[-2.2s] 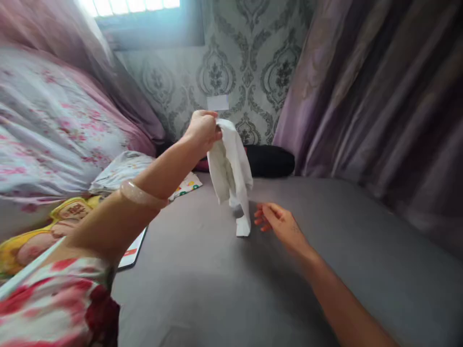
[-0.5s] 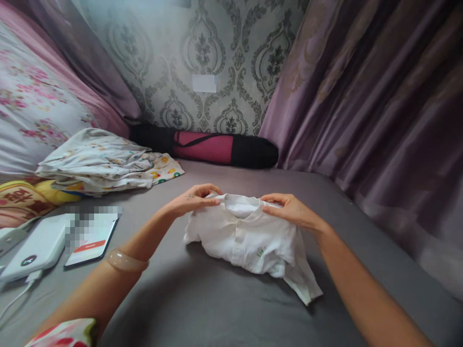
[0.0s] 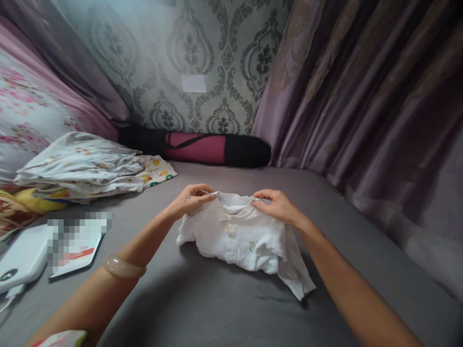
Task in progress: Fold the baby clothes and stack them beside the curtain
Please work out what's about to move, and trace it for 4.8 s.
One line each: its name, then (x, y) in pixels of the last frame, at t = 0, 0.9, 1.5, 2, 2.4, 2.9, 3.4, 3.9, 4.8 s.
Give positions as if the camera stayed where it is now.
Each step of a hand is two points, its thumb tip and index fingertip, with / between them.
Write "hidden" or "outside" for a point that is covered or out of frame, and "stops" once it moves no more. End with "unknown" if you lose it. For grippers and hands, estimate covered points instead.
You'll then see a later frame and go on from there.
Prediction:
white long-sleeved baby shirt: (239, 234) (239, 176) (239, 180) (241, 170) (246, 174) (248, 173) (232, 277) (227, 266) (232, 224)
left hand: (217, 195)/(215, 197) (210, 127)/(209, 131) (218, 139)/(215, 141) (216, 127)/(215, 130) (217, 135)/(217, 136) (199, 147)/(206, 133) (195, 203)/(193, 208) (213, 205)/(208, 209) (219, 182)/(216, 185)
right hand: (254, 202)/(251, 200) (287, 141)/(278, 147) (272, 140)/(269, 146) (282, 134)/(279, 136) (285, 136)/(281, 138) (310, 159)/(305, 148) (277, 208)/(275, 217) (250, 212)/(254, 213) (249, 189)/(252, 189)

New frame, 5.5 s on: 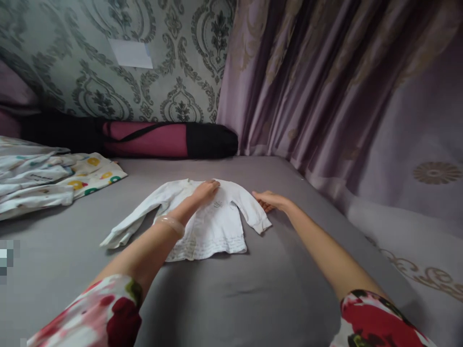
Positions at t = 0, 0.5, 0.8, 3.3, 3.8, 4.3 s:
left hand: (217, 189)/(220, 188) (228, 192)/(229, 187) (233, 191)/(229, 184) (160, 189)/(161, 193) (159, 193)/(144, 195) (108, 193)/(104, 194)
right hand: (251, 194)/(256, 205) (267, 192)/(268, 194) (272, 190)/(270, 190) (172, 192)/(178, 183) (169, 193)/(175, 182) (166, 193)/(173, 182)

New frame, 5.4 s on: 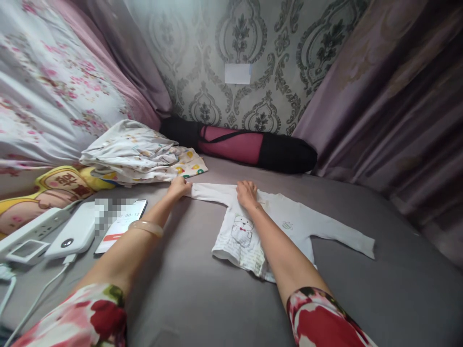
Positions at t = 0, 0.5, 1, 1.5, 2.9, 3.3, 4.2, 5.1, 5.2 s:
left hand: (192, 183)/(189, 187) (191, 183)/(187, 183) (226, 193)/(230, 190) (251, 200)/(252, 194) (219, 246)/(219, 239) (214, 247)/(215, 242) (239, 270)/(255, 262) (265, 276)/(261, 276) (263, 277)/(260, 279)
right hand: (239, 188)/(236, 186) (239, 186)/(240, 186) (236, 195)/(242, 187) (273, 204)/(280, 196) (317, 290)/(312, 280) (331, 298)/(319, 284) (288, 296)/(279, 285) (280, 261)/(276, 267) (277, 266)/(272, 269)

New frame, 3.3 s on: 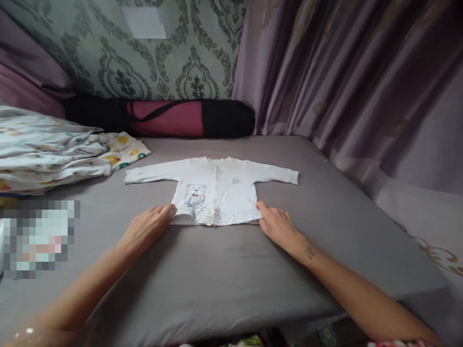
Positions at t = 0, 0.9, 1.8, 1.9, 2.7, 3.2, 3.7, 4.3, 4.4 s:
left hand: (169, 217)/(172, 213) (193, 225)/(207, 215) (216, 221)/(215, 224) (215, 223)/(216, 226) (171, 220)/(175, 211) (163, 223)/(168, 223) (157, 223)/(165, 222) (163, 223)/(172, 218) (161, 221)/(170, 217)
right hand: (265, 217)/(259, 212) (234, 227)/(227, 222) (224, 205)/(223, 211) (222, 210)/(221, 215) (186, 188)/(190, 175) (185, 187)/(190, 175) (167, 213)/(172, 195) (184, 188)/(191, 176) (178, 198)/(184, 183)

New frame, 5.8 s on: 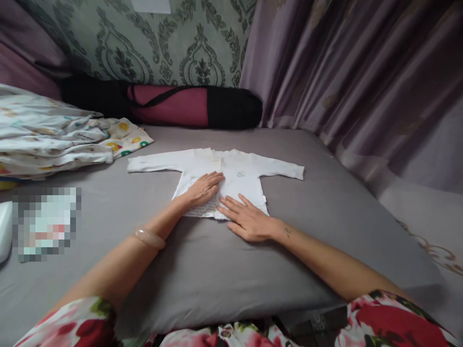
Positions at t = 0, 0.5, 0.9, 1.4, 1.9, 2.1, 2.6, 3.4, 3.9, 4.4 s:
left hand: (217, 186)/(224, 178) (231, 194)/(232, 182) (232, 197)/(231, 182) (233, 196)/(232, 184) (233, 178)/(234, 170) (239, 176)/(241, 168) (252, 167)/(255, 160) (264, 176)/(259, 157) (241, 148)/(237, 150) (224, 151)/(220, 153)
right hand: (229, 228)/(218, 209) (240, 173)/(237, 165) (242, 200)/(237, 183) (257, 234)/(241, 229) (306, 168)/(302, 166) (302, 170)/(301, 171) (302, 163)/(299, 166) (284, 141)/(285, 142) (272, 137)/(269, 139) (237, 146)/(230, 150)

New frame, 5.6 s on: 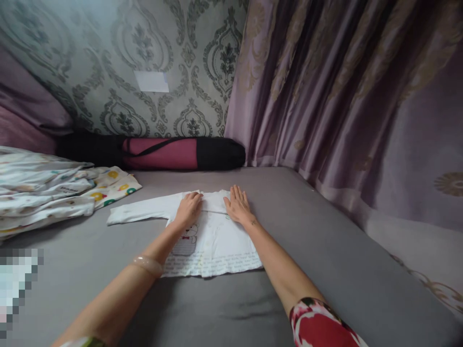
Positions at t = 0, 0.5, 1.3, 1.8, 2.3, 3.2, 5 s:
left hand: (201, 201)/(204, 197) (197, 207)/(200, 199) (183, 223)/(186, 214) stops
right hand: (225, 198)/(232, 188) (221, 198)/(226, 190) (197, 206)/(201, 199) (190, 198)/(190, 192) (182, 201)/(185, 192) (216, 195)/(223, 188) (171, 206)/(179, 194)

